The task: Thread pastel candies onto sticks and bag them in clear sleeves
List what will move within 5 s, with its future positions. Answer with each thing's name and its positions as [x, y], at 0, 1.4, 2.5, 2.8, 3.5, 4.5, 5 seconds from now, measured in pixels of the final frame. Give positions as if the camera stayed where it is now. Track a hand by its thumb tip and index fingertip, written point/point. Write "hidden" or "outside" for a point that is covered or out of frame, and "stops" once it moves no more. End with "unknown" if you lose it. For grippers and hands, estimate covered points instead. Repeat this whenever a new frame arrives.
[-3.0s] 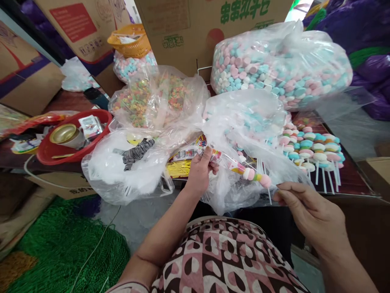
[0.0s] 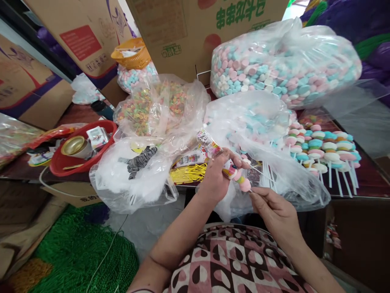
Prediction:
pink-ended candy skewer: [230, 169] [229, 170] [228, 165] [228, 160] [238, 155] [232, 160] [227, 164]
clear printed candy sleeve: [219, 155] [220, 162] [225, 161] [226, 157] [236, 151] [230, 156] [225, 161]
left hand: [231, 151]/[235, 163] [222, 146]/[228, 155] [242, 159]/[241, 167] [252, 165]/[247, 177] [243, 166]/[246, 155] [246, 165]/[247, 156] [241, 171]/[244, 180]
right hand: [251, 193]/[249, 192] [257, 195]/[252, 194] [248, 194]/[243, 192] [248, 188]/[243, 196] [253, 184]/[246, 189] [248, 189]/[241, 196] [243, 191]/[239, 200]

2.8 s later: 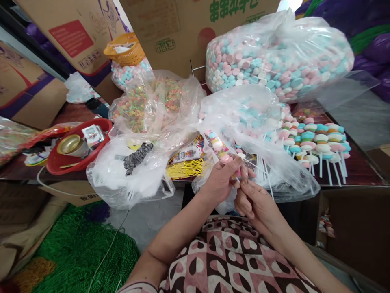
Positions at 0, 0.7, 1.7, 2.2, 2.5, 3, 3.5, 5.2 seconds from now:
pink-ended candy skewer: [221, 153] [230, 148] [225, 153] [220, 158] [229, 165] [239, 168] [181, 146] [172, 148]
clear printed candy sleeve: [219, 151] [229, 144] [223, 150] [218, 154] [229, 162] [241, 166] [181, 143] [171, 145]
left hand: [243, 157]/[239, 169] [234, 158]/[238, 148] [237, 157]/[240, 149] [233, 164]/[236, 172] [236, 186]/[238, 198] [231, 183]/[232, 193] [180, 163]/[185, 170] [176, 157]/[181, 164]
right hand: [241, 179]/[236, 188] [245, 176]/[240, 181] [241, 181]/[235, 188] [235, 183]/[233, 192] [253, 167]/[236, 154] [223, 177]/[225, 167] [191, 160]/[191, 163] [196, 154]/[197, 153]

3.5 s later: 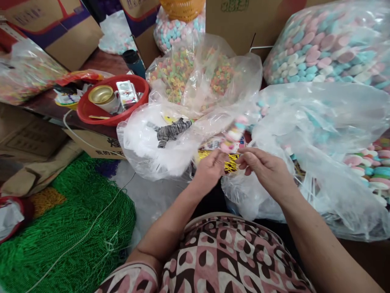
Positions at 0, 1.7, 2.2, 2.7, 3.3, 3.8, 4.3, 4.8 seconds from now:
pink-ended candy skewer: [236, 133] [219, 132] [239, 137] [241, 138] [265, 150] [256, 136] [256, 131] [261, 141]
clear printed candy sleeve: [238, 129] [220, 128] [240, 135] [242, 135] [268, 146] [258, 134] [257, 128] [261, 139]
gold twist tie: hidden [238, 145] [234, 151] [237, 153] [246, 166] [245, 153] [252, 152] [260, 149]
left hand: [230, 152]/[229, 161] [222, 143]/[222, 153] [235, 153]/[234, 160] [236, 149]/[233, 159] [250, 159]/[247, 174] unknown
right hand: [242, 153]/[235, 155] [241, 147]/[240, 146] [237, 153]/[234, 153] [241, 157]/[237, 158] [249, 159]/[244, 156] [249, 154]/[246, 158] [255, 155]/[248, 156] [270, 146]/[262, 148]

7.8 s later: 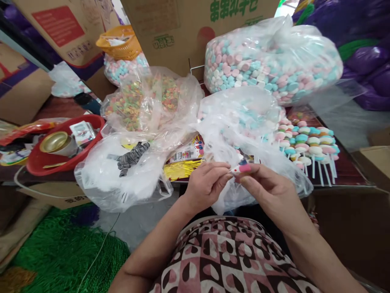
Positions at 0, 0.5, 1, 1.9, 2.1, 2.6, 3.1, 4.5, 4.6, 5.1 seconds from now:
clear printed candy sleeve: [234, 170] [254, 171] [255, 175] [260, 178] [261, 179] [265, 179] [266, 176] [236, 154] [232, 152] [244, 170]
blue-ended candy skewer: hidden hidden hidden hidden hidden hidden hidden [336, 139] [323, 143] [278, 161]
left hand: [230, 178]/[232, 175] [246, 184]/[246, 178] [247, 176]/[244, 181] [250, 174]/[240, 186] [251, 172]/[242, 184] [259, 172]/[250, 181] [248, 166]/[241, 178] [224, 148]/[217, 164] [221, 147]/[215, 164] [232, 168]/[229, 169]
right hand: [242, 177]/[237, 168] [270, 171]/[268, 170] [269, 174]/[265, 177] [273, 175]/[267, 182] [279, 172]/[273, 192] [279, 171]/[274, 189] [301, 170]/[290, 182] [348, 170]/[340, 168] [339, 173]/[333, 172] [314, 181]/[309, 180]

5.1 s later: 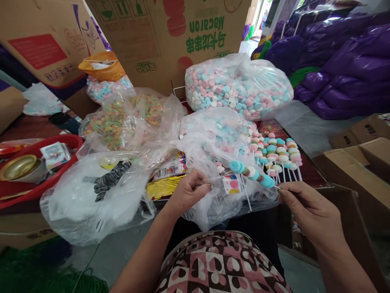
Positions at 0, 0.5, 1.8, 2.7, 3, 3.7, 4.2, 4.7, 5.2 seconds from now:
clear printed candy sleeve: [222, 185] [227, 191] [225, 189] [233, 212] [233, 206] [239, 207] [233, 201] [239, 207] [237, 210]
blue-ended candy skewer: [251, 173] [241, 180] [240, 180] [237, 191] [236, 190] [235, 190] [232, 190] [233, 189] [230, 191]
left hand: [210, 184]/[208, 184] [223, 182]/[221, 174] [210, 174]/[213, 180] [216, 187]/[218, 194] [218, 186]/[220, 192] [217, 187]/[224, 182] [217, 183]/[219, 176] [223, 189]/[220, 172] [222, 190]/[220, 173]
right hand: [280, 190]/[276, 190] [276, 195]/[274, 195] [269, 197]/[265, 192] [263, 203]/[259, 199] [264, 203]/[259, 199] [262, 201]/[257, 199] [260, 201]/[256, 199] [260, 204]/[254, 200] [256, 210]/[248, 207]

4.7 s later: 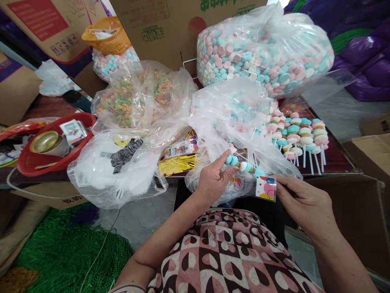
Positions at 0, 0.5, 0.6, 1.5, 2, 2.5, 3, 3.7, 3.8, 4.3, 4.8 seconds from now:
clear printed candy sleeve: [251, 185] [249, 188] [247, 187] [240, 176] [238, 171] [219, 156] [226, 162] [232, 166] [235, 169] [234, 165] [221, 152]
blue-ended candy skewer: [246, 167] [242, 169] [239, 168] [258, 139] [274, 139] [269, 159] [266, 168] [262, 174] [258, 174] [241, 169] [227, 157]
left hand: [236, 167]/[232, 150] [234, 167]/[232, 152] [233, 167]/[231, 152] [230, 166]/[228, 163] [226, 163]/[220, 174] [203, 150]/[204, 161] [210, 149]/[209, 164] [219, 154]/[208, 166] [221, 156]/[209, 168] [220, 146]/[225, 152] [224, 138]/[227, 136]
right hand: [275, 182]/[268, 179] [269, 188]/[261, 185] [266, 188]/[257, 183] [247, 167]/[247, 170] [250, 159]/[252, 176] [283, 179]/[278, 185] [294, 184]/[283, 181] [295, 183]/[286, 179] [296, 182]/[287, 179] [273, 184]/[266, 182] [249, 180]/[244, 174]

